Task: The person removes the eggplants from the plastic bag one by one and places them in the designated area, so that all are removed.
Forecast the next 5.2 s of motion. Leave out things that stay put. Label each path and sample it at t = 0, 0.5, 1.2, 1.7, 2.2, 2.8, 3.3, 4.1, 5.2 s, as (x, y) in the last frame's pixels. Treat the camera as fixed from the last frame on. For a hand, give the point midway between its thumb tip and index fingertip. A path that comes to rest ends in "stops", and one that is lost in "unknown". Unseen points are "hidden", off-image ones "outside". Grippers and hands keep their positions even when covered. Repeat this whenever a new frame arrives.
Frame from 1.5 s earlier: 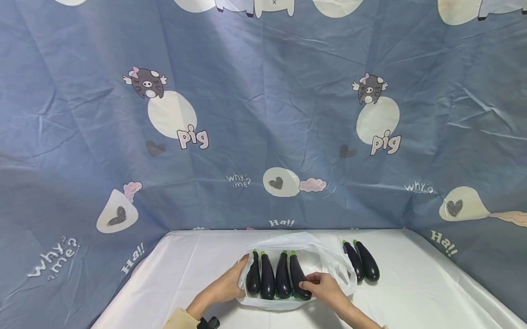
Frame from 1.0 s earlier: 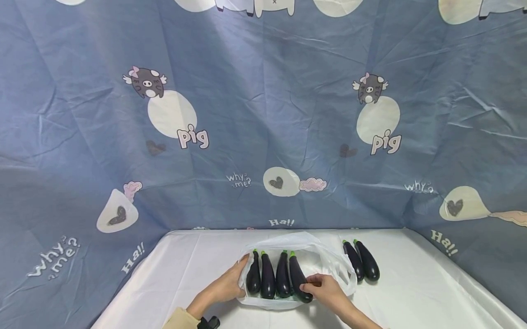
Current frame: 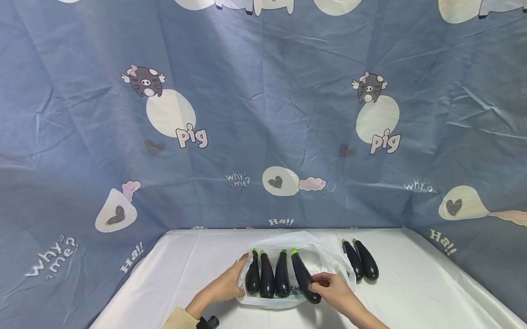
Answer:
dark purple eggplant: (304, 278) (312, 268) (324, 256) (337, 249) (346, 247) (358, 247) (369, 248) (380, 249) (381, 260)
right hand: (306, 283) (313, 274) (326, 262) (339, 254) (347, 250) (360, 249) (371, 249) (382, 251) (382, 263)

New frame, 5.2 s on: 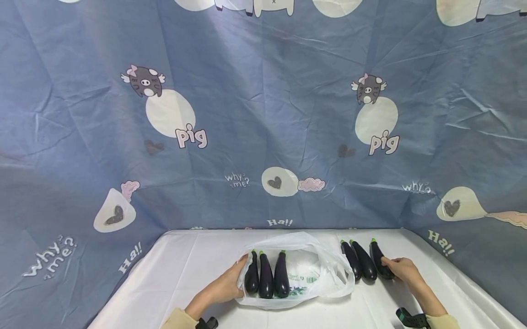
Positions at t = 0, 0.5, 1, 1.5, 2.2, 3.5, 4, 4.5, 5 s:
right hand: (380, 263) (383, 260) (383, 253) (376, 247) (354, 248) (322, 262) (306, 267) (293, 271) (284, 275)

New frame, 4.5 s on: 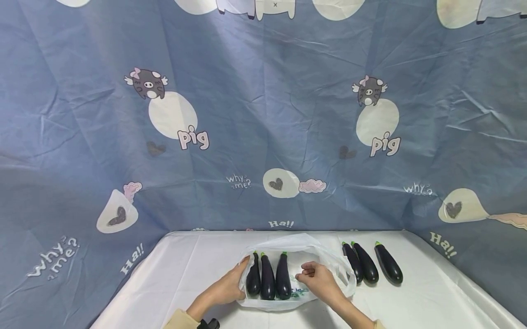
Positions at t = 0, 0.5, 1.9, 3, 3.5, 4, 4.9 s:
dark purple eggplant: (282, 278) (282, 278) (283, 277) (284, 277) (285, 279) (288, 281) (300, 276)
right hand: (295, 272) (286, 276) (280, 282) (283, 284) (286, 287) (288, 290) (301, 285)

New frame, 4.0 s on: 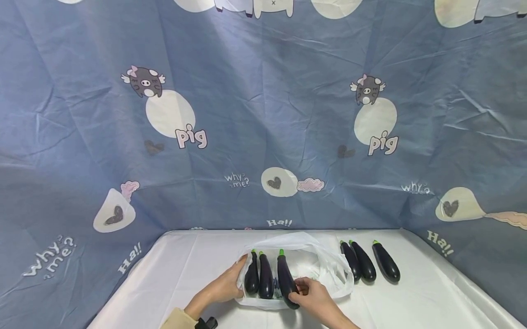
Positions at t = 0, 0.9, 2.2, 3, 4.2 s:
dark purple eggplant: (287, 280) (298, 275) (343, 246) (371, 241) (398, 246)
right hand: (287, 289) (300, 284) (344, 252) (371, 245) (396, 252)

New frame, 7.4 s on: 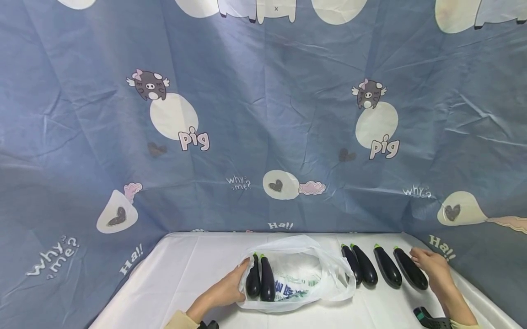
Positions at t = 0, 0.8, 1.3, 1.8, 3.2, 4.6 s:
right hand: (407, 249) (366, 244) (339, 257) (319, 273) (278, 277) (265, 283)

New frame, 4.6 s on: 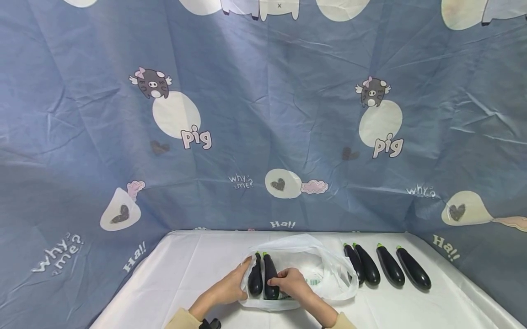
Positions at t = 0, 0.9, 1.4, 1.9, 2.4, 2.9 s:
dark purple eggplant: (271, 277) (277, 279) (285, 285) (296, 290) (308, 294) (323, 298)
right hand: (267, 282) (274, 283) (283, 289) (295, 293) (307, 298) (324, 303)

